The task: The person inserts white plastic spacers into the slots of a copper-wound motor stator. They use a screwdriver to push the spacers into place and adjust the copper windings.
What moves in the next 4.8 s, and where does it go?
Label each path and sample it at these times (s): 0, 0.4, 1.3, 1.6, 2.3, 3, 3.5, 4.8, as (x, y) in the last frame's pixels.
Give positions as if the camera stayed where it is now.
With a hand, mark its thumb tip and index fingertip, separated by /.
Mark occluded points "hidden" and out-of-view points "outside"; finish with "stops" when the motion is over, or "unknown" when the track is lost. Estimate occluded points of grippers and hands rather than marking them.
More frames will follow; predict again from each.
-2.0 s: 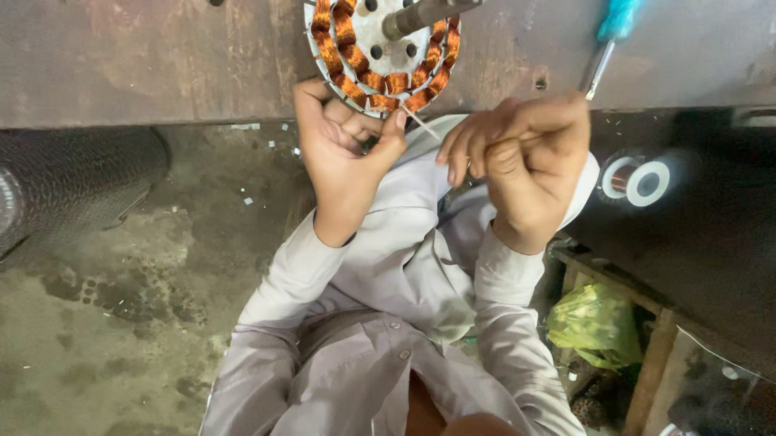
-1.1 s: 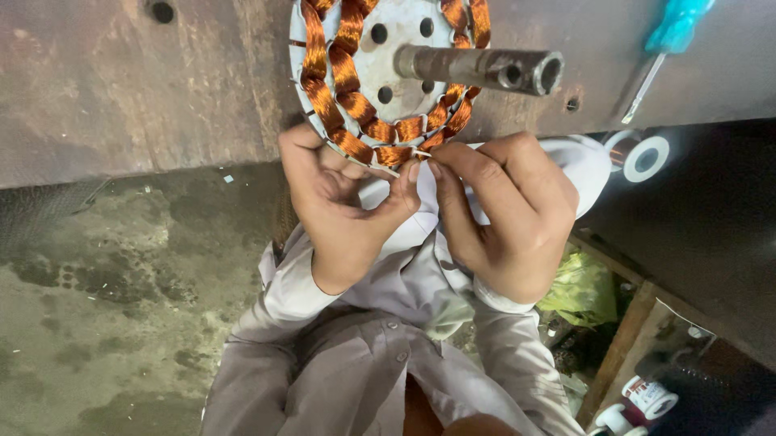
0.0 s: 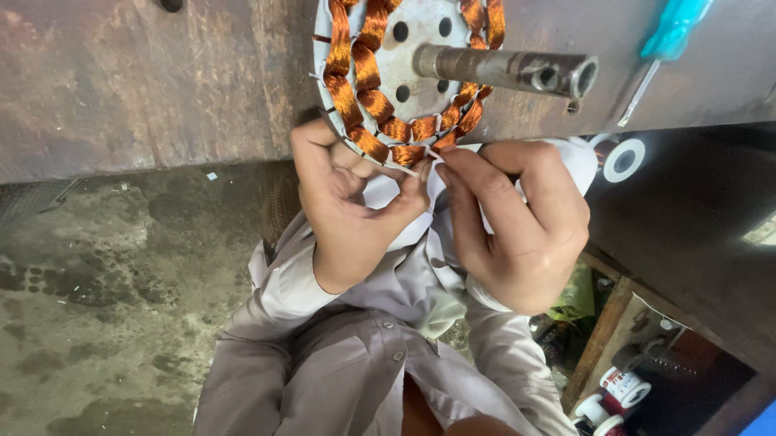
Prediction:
copper-wound motor stator: (410, 63) (407, 65) (398, 72) (397, 77) (393, 116) (435, 131) (437, 128) (440, 67)
teal-handled screwdriver: (662, 46) (662, 46) (662, 46) (662, 46) (662, 46) (662, 46) (662, 46) (697, 160)
white plastic spacer: (434, 154) (428, 152) (452, 168) (434, 165) hidden hidden hidden hidden
left hand: (420, 177)/(357, 137) (421, 174)/(357, 133) (407, 165)/(356, 136) (404, 161)/(354, 136) (378, 145)/(346, 142) (419, 144)/(427, 136) (401, 140)/(408, 129) (382, 136)/(401, 109)
right hand: (448, 167)/(455, 147) (442, 154)/(446, 136) (443, 169)/(453, 161) (440, 167)/(448, 166) (474, 155)/(535, 142) (404, 122)/(477, 103) (406, 127)/(486, 129) (651, 171)/(697, 112)

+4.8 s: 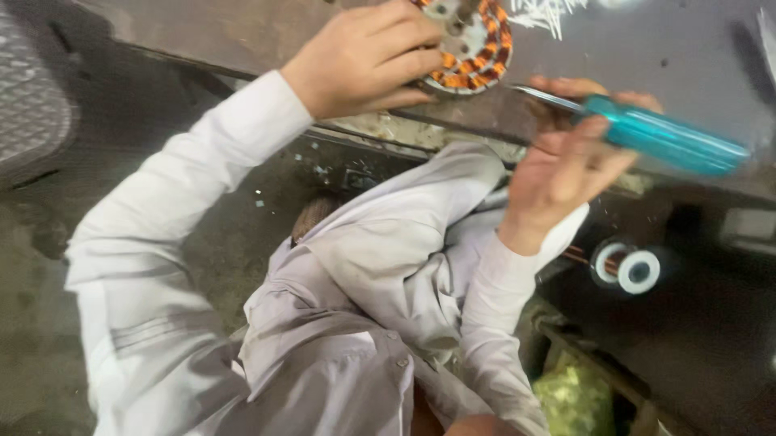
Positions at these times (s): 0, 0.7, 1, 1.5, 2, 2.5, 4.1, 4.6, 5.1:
copper-wound motor stator: (461, 44) (469, 53) (466, 56) (455, 68) (461, 65) (464, 69) (453, 78) (460, 77) (468, 76)
teal-handled screwdriver: (637, 128) (574, 98) (571, 101) (576, 86) (582, 73) (580, 77) (542, 94) (596, 111) (639, 125)
left hand: (416, 98)/(433, 62) (412, 98)/(435, 66) (408, 98)/(426, 69) (405, 99)/(416, 69) (410, 99)/(423, 70) (407, 97)/(422, 69) (400, 89)/(425, 57) unknown
right hand: (600, 124)/(632, 97) (511, 95)/(556, 70) (503, 100)/(552, 74) (491, 88)/(537, 66) (514, 91)/(543, 60) (522, 97)/(554, 66) (508, 97)/(556, 78) (545, 88)/(570, 78) (639, 94)/(690, 94)

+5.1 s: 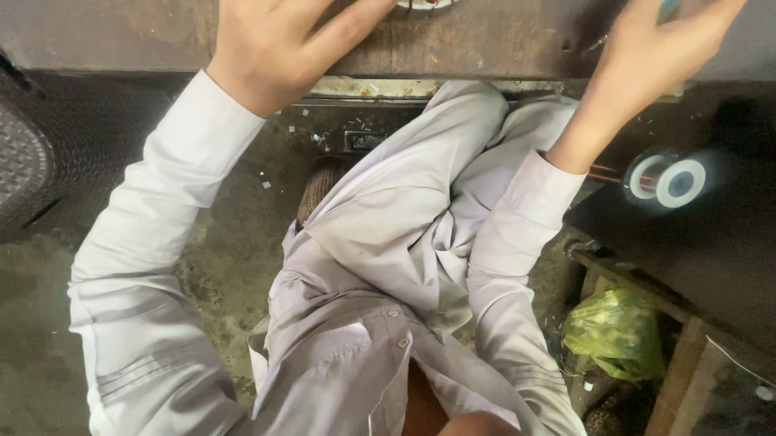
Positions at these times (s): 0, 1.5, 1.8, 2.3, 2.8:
copper-wound motor stator: (424, 4) outside outside outside outside
teal-handled screwdriver: (667, 10) outside stops
left hand: (337, 20)/outside outside (383, 27)/outside outside outside

